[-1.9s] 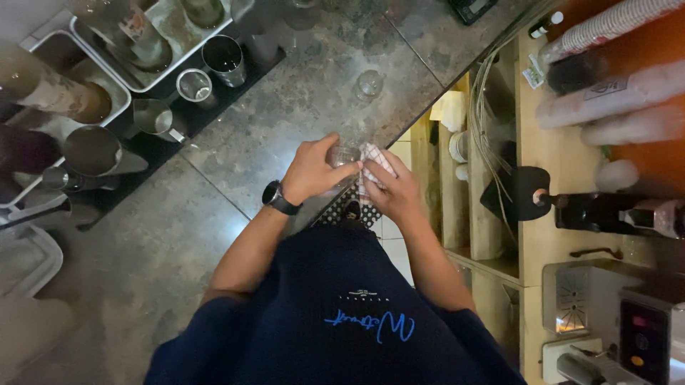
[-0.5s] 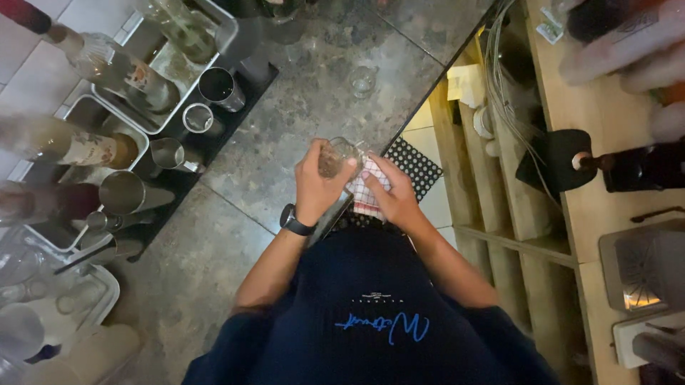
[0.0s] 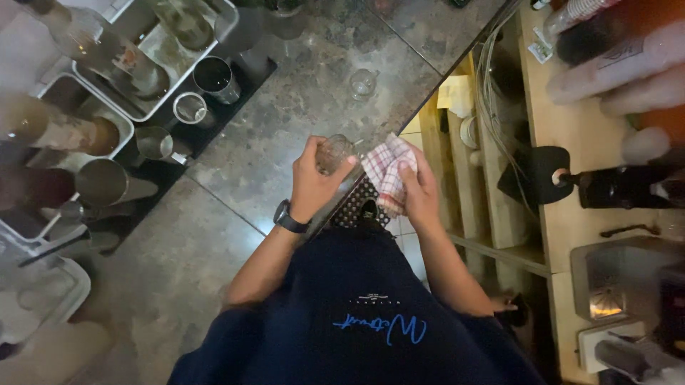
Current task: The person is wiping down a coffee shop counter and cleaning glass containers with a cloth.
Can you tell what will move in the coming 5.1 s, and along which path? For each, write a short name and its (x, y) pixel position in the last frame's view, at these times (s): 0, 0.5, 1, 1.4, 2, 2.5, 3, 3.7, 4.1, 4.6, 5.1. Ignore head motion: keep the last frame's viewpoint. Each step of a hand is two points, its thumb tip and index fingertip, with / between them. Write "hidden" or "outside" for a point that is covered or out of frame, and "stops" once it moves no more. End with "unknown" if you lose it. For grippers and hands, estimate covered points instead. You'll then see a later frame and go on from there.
small clear glass: (335, 154) (349, 164) (330, 152) (313, 166) (321, 160) (334, 153) (331, 140) (341, 130) (326, 113) (318, 99) (330, 95)
red and white checked cloth: (387, 170) (378, 187) (364, 183) (341, 179) (348, 171) (364, 162) (358, 160) (358, 148) (353, 124) (352, 105) (349, 118)
left hand: (354, 157)/(333, 148) (369, 175)/(345, 152) (352, 155)/(320, 139) (336, 179)/(306, 152) (342, 174)/(313, 144) (356, 164)/(327, 136) (359, 150)/(337, 118) (358, 144)/(341, 108) (348, 119)/(322, 95) (333, 97)/(319, 100) (348, 112)/(325, 76)
right hand: (397, 167)/(395, 143) (372, 177)/(374, 168) (362, 169)/(362, 159) (337, 169)/(330, 149) (347, 155)/(342, 143) (363, 157)/(360, 139) (372, 138)/(371, 133) (370, 103)/(346, 118) (350, 113)/(348, 101) (349, 103)/(345, 86) (348, 92)/(357, 83)

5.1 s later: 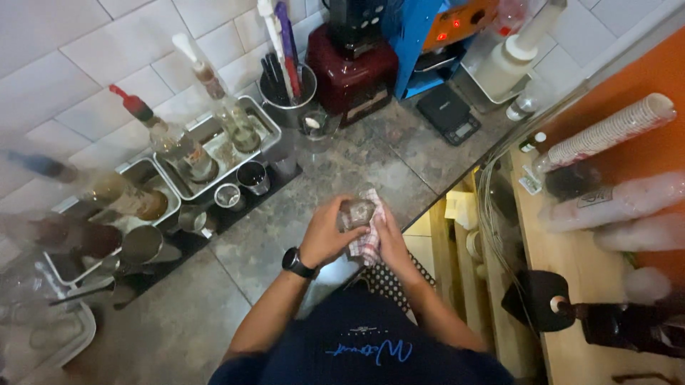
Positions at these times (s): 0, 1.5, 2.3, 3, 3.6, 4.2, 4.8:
small clear glass: (355, 214) (369, 192) (383, 184) (374, 182) (377, 186) (375, 177) (379, 184)
red and white checked cloth: (369, 230) (390, 201) (404, 198) (397, 202) (389, 213) (390, 198) (393, 202)
left hand: (371, 229)/(352, 197) (382, 208)/(372, 179) (398, 201)/(388, 170) (388, 186)/(369, 188) (388, 192)/(379, 187) (391, 192)/(377, 166) (389, 184)/(372, 178)
right hand: (370, 210)/(377, 200) (385, 193)/(381, 186) (406, 189)/(405, 176) (396, 193)/(392, 184) (399, 189)/(387, 182) (395, 183)/(392, 171) (408, 195)/(403, 171)

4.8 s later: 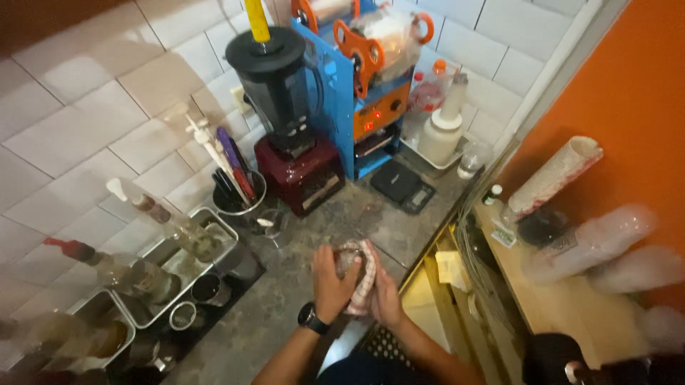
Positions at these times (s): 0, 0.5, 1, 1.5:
left hand: (357, 260)/(340, 257) (375, 282)/(362, 247) (368, 277)/(357, 251) (361, 265)/(346, 253)

